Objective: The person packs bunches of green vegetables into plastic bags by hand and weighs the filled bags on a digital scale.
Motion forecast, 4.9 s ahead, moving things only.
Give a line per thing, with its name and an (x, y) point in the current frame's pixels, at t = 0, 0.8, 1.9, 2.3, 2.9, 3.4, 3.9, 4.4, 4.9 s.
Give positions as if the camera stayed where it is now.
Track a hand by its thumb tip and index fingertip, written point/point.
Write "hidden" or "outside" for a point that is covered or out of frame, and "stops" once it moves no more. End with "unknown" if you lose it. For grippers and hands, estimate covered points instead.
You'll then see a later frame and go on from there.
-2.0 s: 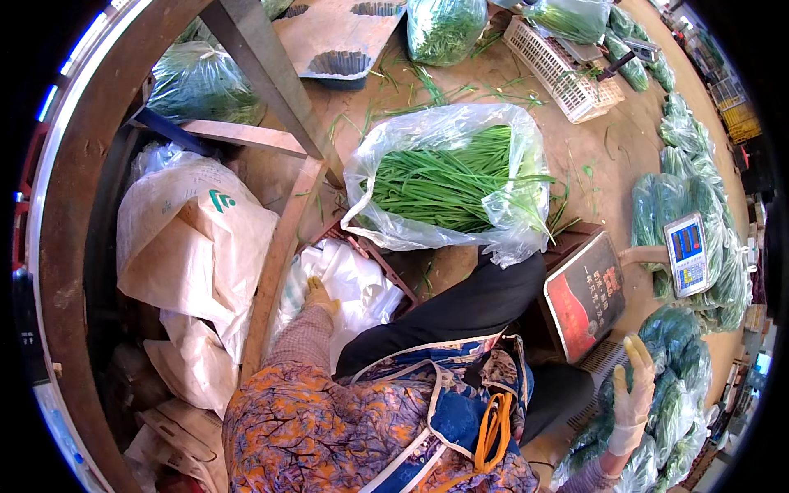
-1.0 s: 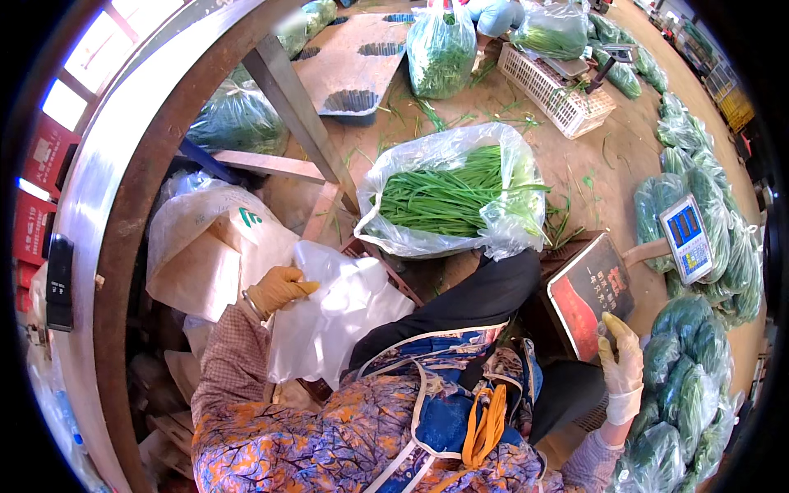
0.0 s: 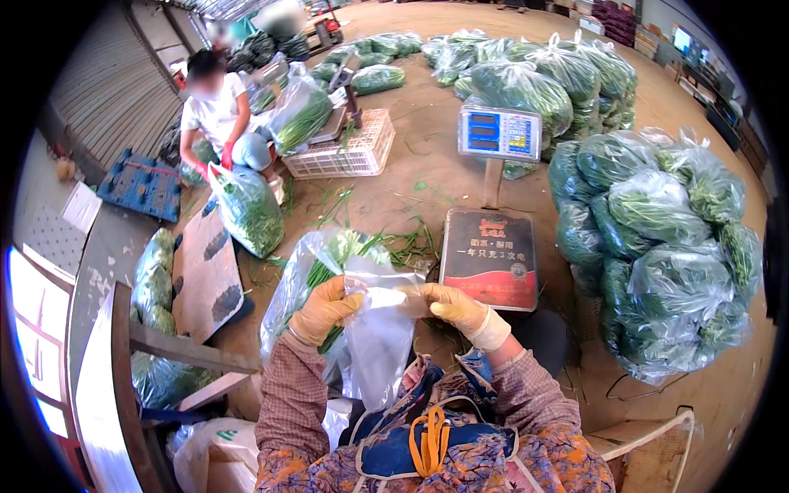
small clear plastic bag: (380, 333) (479, 268) (482, 318) (476, 277) (466, 265) (484, 269) (469, 255) stops
left hand: (363, 296)/(369, 286) (496, 296)/(492, 269) (455, 302)/(458, 299) (402, 281)/(397, 262) (433, 226)/(422, 200) (417, 255)/(394, 228) (412, 323)/(401, 310) (342, 315)/(333, 304) (348, 324)/(357, 328)
right hand: (434, 300)/(406, 301) (497, 280)/(494, 282) (480, 304)/(476, 294) (525, 259)/(515, 258) (515, 250)/(514, 220) (531, 291)/(546, 253) (405, 277)/(400, 254) (375, 233)/(373, 242) (380, 327)/(385, 326)

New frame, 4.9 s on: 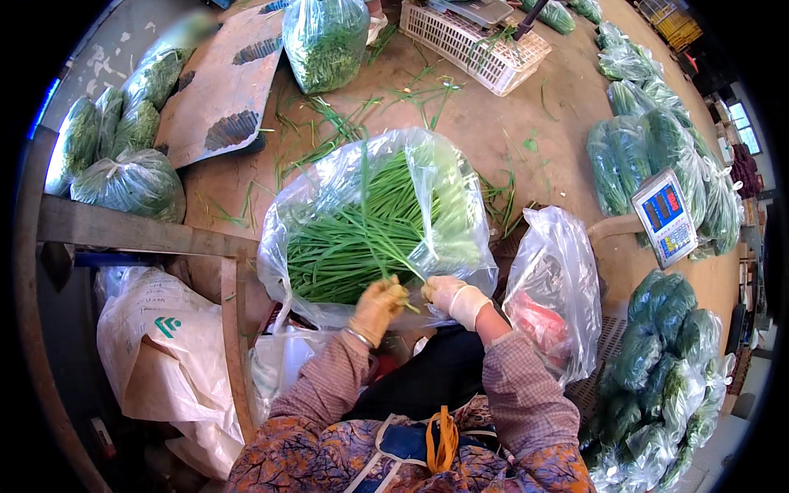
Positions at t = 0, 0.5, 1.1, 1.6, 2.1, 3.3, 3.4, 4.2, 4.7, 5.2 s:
small clear plastic bag: (554, 293) (554, 293) (554, 293) (554, 293) (554, 293) (554, 293) (554, 293) (557, 276) (568, 283) (568, 283)
large clear bag of chives: (374, 232) (387, 229) (375, 226) (378, 229) (393, 223) stops
bunch of green chives: hidden (369, 258) (362, 255) (360, 263) (364, 261) (362, 232) (360, 257) (539, 261) (572, 279) (572, 279)
left hand: (389, 273)/(395, 281) (401, 291)/(417, 296) (429, 281)/(437, 279) (426, 272)/(439, 270) (453, 286)/(458, 273) (467, 312)/(484, 297) (472, 296)/(484, 282) (535, 219)/(535, 217) (371, 270)/(370, 265) (435, 224)/(440, 206)
right hand: (423, 296)/(426, 294) (488, 232)/(479, 239) (430, 231)/(434, 225) (435, 253)/(458, 249) (436, 272)/(432, 263) (455, 314)/(466, 296) (490, 312)/(495, 294) (553, 307)/(556, 303) (544, 313)/(551, 305) (500, 205)/(509, 187)

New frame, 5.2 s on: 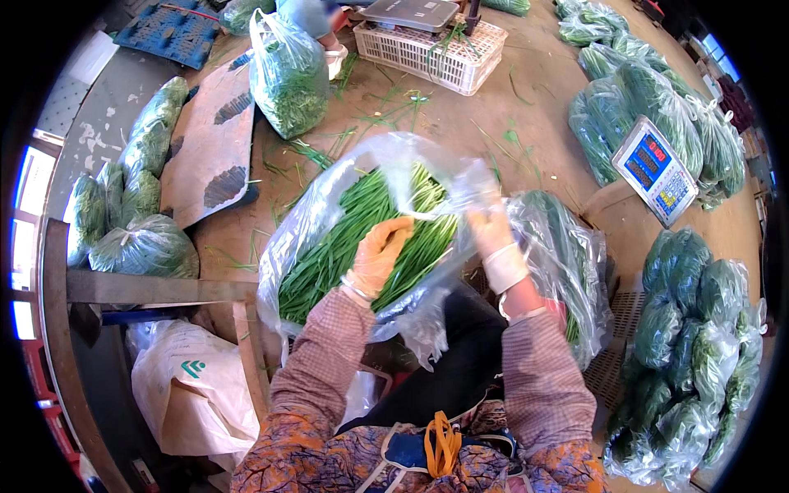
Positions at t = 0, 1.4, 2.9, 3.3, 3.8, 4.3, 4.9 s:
large clear bag of chives: (370, 240) (421, 238) (380, 259) stops
bunch of green chives: hidden (376, 269) (384, 293) (380, 304) (379, 308) (372, 309) (365, 305)
left hand: (408, 239)/(411, 220) (455, 247)/(451, 216) (419, 255)/(418, 241) (448, 306)/(442, 284) (432, 358)/(427, 333) (426, 372)/(424, 349) (407, 355)/(444, 351)
right hand: (468, 206)/(474, 186) (520, 218)/(543, 185) (436, 295)/(459, 290) (451, 302)/(483, 298) (425, 325)/(459, 275) (452, 348)/(448, 280) (437, 326)/(444, 285)

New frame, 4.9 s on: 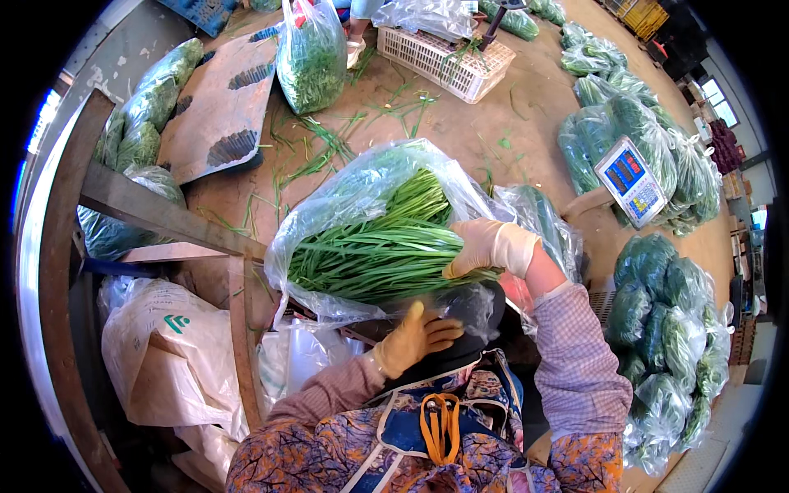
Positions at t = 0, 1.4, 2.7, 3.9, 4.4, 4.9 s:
small clear plastic bag: (545, 240) (545, 240) (561, 262) (561, 249) (560, 249) (558, 263)
bunch of green chives: (382, 256) (426, 171) (478, 201) (550, 245) (547, 255) (545, 259)
left hand: (418, 306)/(447, 309) (493, 292)/(503, 261) (532, 185)/(528, 189) (562, 161)/(559, 155) (565, 194)/(561, 161) (516, 235)/(495, 181)
right hand: (451, 275)/(455, 245) (520, 293)/(546, 241) (520, 282)/(547, 236) (562, 308)/(572, 294) (568, 275)/(567, 272) (577, 344)/(588, 334)

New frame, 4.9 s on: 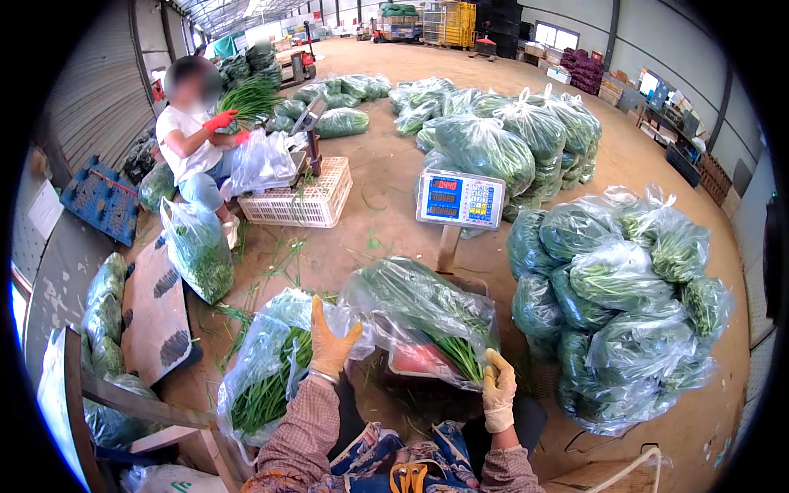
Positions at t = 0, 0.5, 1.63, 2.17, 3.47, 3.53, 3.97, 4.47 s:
large clear bag of chives: (277, 364) (277, 364) (267, 328) (267, 346) (266, 366) stops
bunch of green chives: hidden hidden (298, 352) (296, 367) (251, 368) (253, 372) (264, 379) (255, 365)
left hand: (360, 326)/(318, 298) (305, 382)/(295, 374) (286, 348)/(267, 330) (289, 394)/(282, 369) (321, 400)/(328, 393) (318, 400)/(326, 394) (272, 380)/(289, 365) (298, 393)/(312, 389)
right hand: (489, 368)/(492, 354) (395, 373)/(391, 359) (301, 280)/(289, 242) (311, 284)/(310, 267) (277, 340)/(277, 316) (284, 346)/(286, 324) (299, 382)/(303, 374) (286, 354)/(289, 348)

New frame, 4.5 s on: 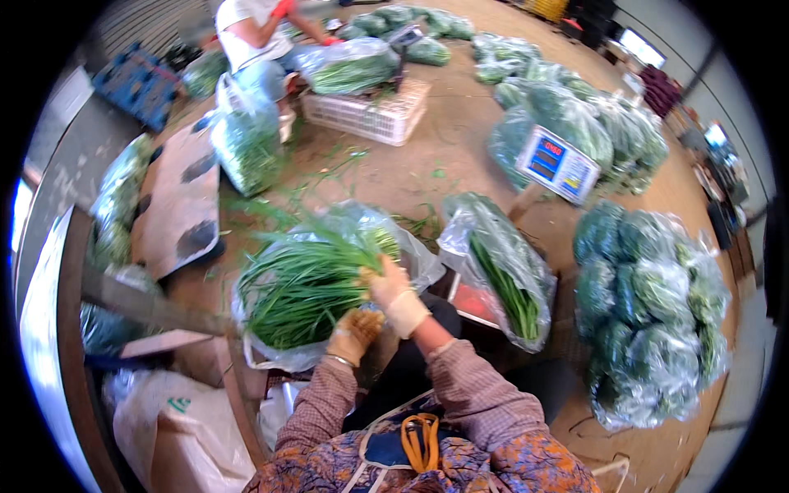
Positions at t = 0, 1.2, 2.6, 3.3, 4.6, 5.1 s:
small clear plastic bag: (496, 269) (496, 269) (499, 261) (527, 317) (477, 301) (479, 310)
bunch of green chives: (318, 274) (351, 301) (492, 258) hidden hidden hidden
left hand: (350, 312)/(368, 310) (456, 241)/(419, 210) (443, 234)/(446, 248) (554, 258)/(552, 257) (487, 264)/(496, 282) (505, 282)/(508, 288)
right hand: (360, 267)/(363, 261) (433, 329)/(437, 284) (509, 291)/(516, 276) (590, 313)/(572, 298) (503, 332)/(501, 324) (492, 326)/(496, 313)

